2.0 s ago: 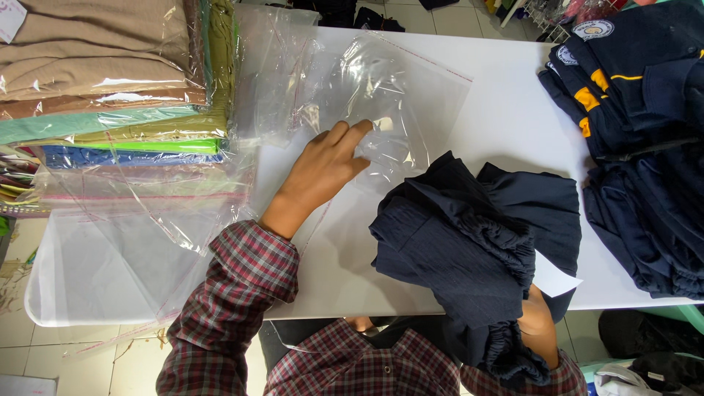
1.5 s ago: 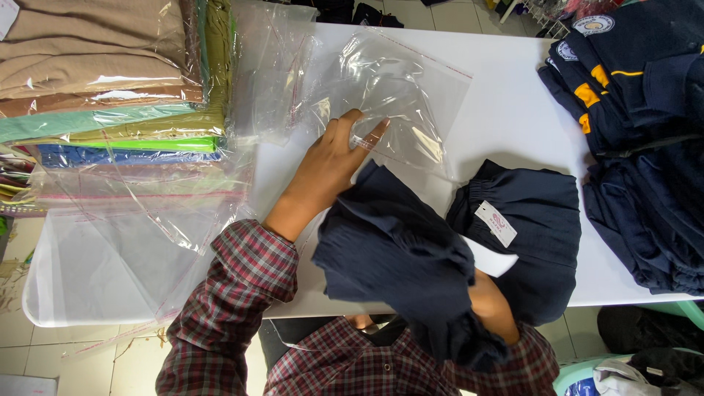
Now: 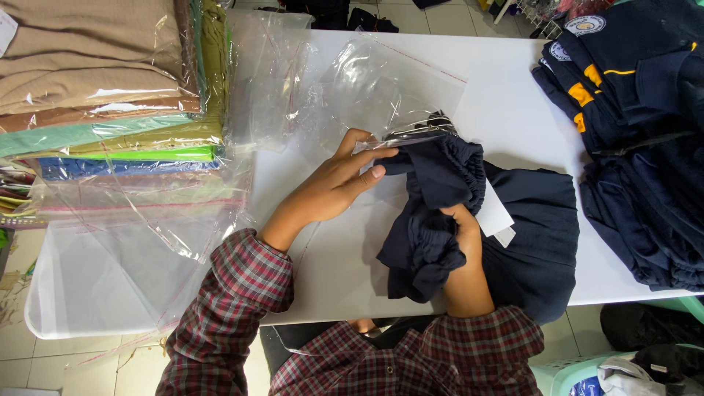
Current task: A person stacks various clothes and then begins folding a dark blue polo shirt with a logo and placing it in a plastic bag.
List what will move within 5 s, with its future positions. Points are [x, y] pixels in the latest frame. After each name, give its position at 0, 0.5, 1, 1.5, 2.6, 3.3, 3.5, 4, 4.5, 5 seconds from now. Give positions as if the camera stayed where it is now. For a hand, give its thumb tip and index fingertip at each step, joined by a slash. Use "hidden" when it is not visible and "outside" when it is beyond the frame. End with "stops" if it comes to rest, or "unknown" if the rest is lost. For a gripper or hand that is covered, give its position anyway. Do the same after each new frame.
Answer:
folded navy garment with white tag: [431, 209] [405, 217] [394, 223] [406, 183] [391, 168] [387, 150] [386, 149] [372, 144] [374, 150] [371, 154]
clear plastic bag: [372, 105] [373, 99] [366, 105] [379, 113] [392, 119] [389, 118] [389, 121] [377, 127] [382, 140] [377, 159]
left hand: [380, 172]/[396, 157] [374, 151]/[382, 119] [365, 148]/[372, 140] [373, 156]/[393, 156] [375, 207]/[367, 173] [352, 197]/[361, 202] [365, 204]/[370, 207] [371, 215]/[375, 220] [373, 215]/[379, 218] [300, 148]/[300, 153]
right hand: [431, 214]/[443, 204] [401, 217]/[404, 166] [384, 223]/[378, 169] [405, 173]/[413, 166] [431, 194]/[427, 198] [393, 156]/[412, 136] [376, 154]/[399, 106] [366, 138]/[407, 106] [382, 158]/[376, 153] [359, 200]/[352, 169]

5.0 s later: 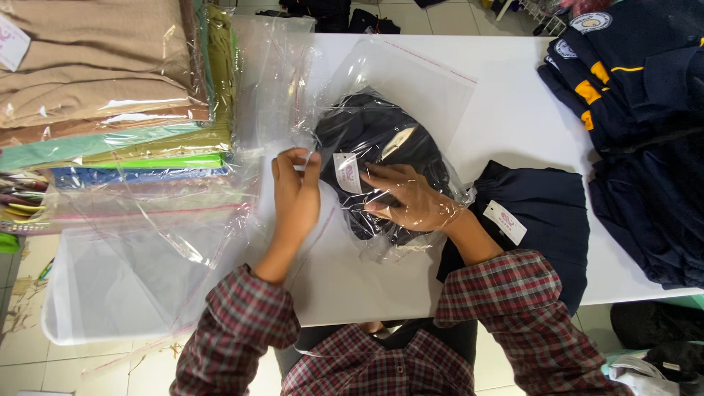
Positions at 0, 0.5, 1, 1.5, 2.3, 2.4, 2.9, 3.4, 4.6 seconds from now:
left hand: [309, 156]/[308, 160] [324, 133]/[294, 130] [312, 112]/[318, 125] [325, 116]/[327, 122] [312, 120]/[322, 122] [313, 116]/[325, 119] [311, 118]/[325, 118] [281, 117]/[288, 115] [308, 130]/[302, 126]
right hand: [368, 206]/[360, 175] [349, 151]/[351, 128] [392, 151]/[370, 116] [348, 127]/[348, 113] [338, 135]/[336, 137] [335, 135]/[336, 138] [331, 131]/[322, 126] [347, 129]/[331, 112] [347, 144]/[368, 110]

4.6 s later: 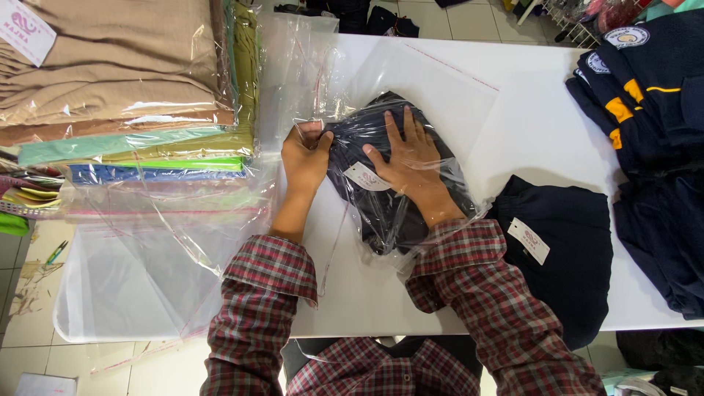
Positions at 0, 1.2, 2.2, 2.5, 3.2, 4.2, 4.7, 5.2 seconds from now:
folded navy garment with white tag: [396, 171] [403, 168] [395, 197] [399, 191] [402, 194] [416, 193] stops
clear plastic bag: [398, 176] [397, 172] [390, 196] [394, 191] [398, 190] [405, 189] stops
left hand: [328, 133]/[321, 129] [340, 129]/[324, 121] [346, 142]/[340, 140] [333, 127]/[331, 131] [325, 126]/[330, 117] [355, 150]/[364, 145] [326, 238]/[339, 234] [343, 245]/[359, 242]
right hand: [367, 150]/[390, 115] [402, 235]/[384, 210] [412, 135]/[426, 131] [438, 110]/[441, 122] [442, 105]/[463, 94] [468, 253]/[471, 250] [481, 266]/[485, 252] [468, 235]/[460, 235]

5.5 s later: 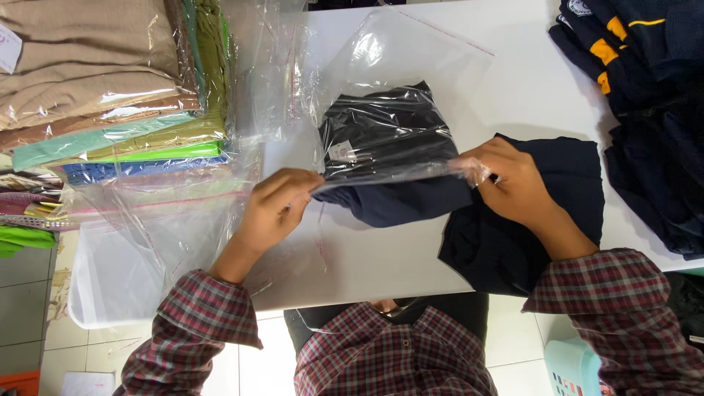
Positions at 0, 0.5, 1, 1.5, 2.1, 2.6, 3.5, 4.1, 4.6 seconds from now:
folded navy garment with white tag: [391, 156] [390, 134] [395, 190] [396, 195] [398, 193] [398, 190] [396, 152] [389, 211] [390, 178]
clear plastic bag: [391, 148] [390, 125] [394, 190] [394, 203] [397, 201] [396, 197] [399, 135] [388, 228] [388, 195]
left hand: [314, 193]/[325, 183] [288, 105]/[299, 109] [321, 251]/[321, 246] [374, 215]/[378, 170] [325, 240]/[343, 221] [330, 248]/[334, 239] [295, 139]/[306, 135] [338, 160]/[311, 160] [349, 141]/[332, 120]
right hand: [464, 166]/[450, 168] [482, 88]/[476, 84] [492, 219]/[465, 219] [406, 276]/[396, 227] [487, 252]/[464, 242] [468, 248]/[464, 245] [529, 92]/[522, 114] [441, 180]/[463, 156] [424, 149]/[437, 112]

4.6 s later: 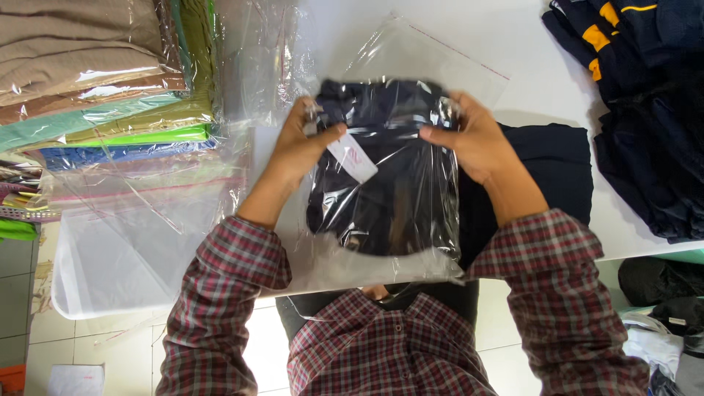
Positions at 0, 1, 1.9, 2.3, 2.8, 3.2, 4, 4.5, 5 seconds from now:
folded navy garment with white tag: [385, 167] [382, 141] [381, 143] [378, 136] stops
clear plastic bag: [383, 185] [377, 157] [379, 157] [378, 152] [378, 152] [378, 147] [374, 140] stops
left hand: [343, 129]/[326, 108] [357, 173]/[361, 148] [381, 120]/[365, 85] [382, 153]/[383, 108] [325, 127]/[321, 103] [315, 129]/[325, 128] [383, 179]/[401, 177] [389, 188]/[399, 178] [385, 196]/[374, 172]
right hand: [419, 138]/[432, 99] [400, 202]/[390, 167] [387, 135]/[391, 108] [386, 148]/[381, 117] [391, 184]/[388, 156] [381, 212]/[387, 213] [387, 167]/[384, 169] [382, 173]/[377, 179] [383, 186]/[379, 190]

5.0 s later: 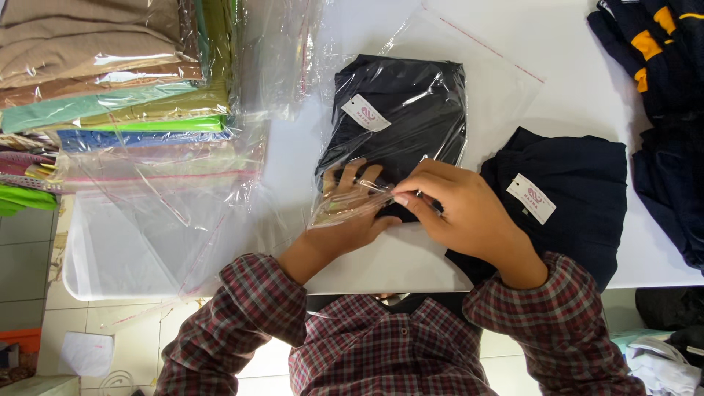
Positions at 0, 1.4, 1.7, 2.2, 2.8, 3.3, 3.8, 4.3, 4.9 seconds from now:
folded navy garment with white tag: [396, 132] [396, 140] [398, 142] [400, 141] [411, 125] [408, 158] [390, 162] stops
clear plastic bag: [393, 141] [392, 157] [394, 157] [396, 156] [411, 128] [407, 149] [391, 152] stops
clear plastic bag: [471, 79] [471, 79] [471, 79] [471, 79] [423, 89] [431, 176] [415, 195] [466, 171] [512, 76]
left hand: [401, 197]/[391, 171] [389, 261]/[373, 204] [335, 266]/[351, 253] [328, 182]/[345, 182] [332, 110]/[339, 89] [328, 86]/[335, 78] [335, 92]/[327, 93] [338, 105]/[321, 95] [338, 110]/[320, 100]
right hand: [403, 193]/[398, 196] [428, 224]/[416, 192] [474, 219]/[445, 203] [462, 201]/[441, 186] [497, 135]/[484, 135] [504, 86]/[507, 101] [445, 98]/[445, 100] [500, 92]/[496, 91] [599, 60]/[592, 48]

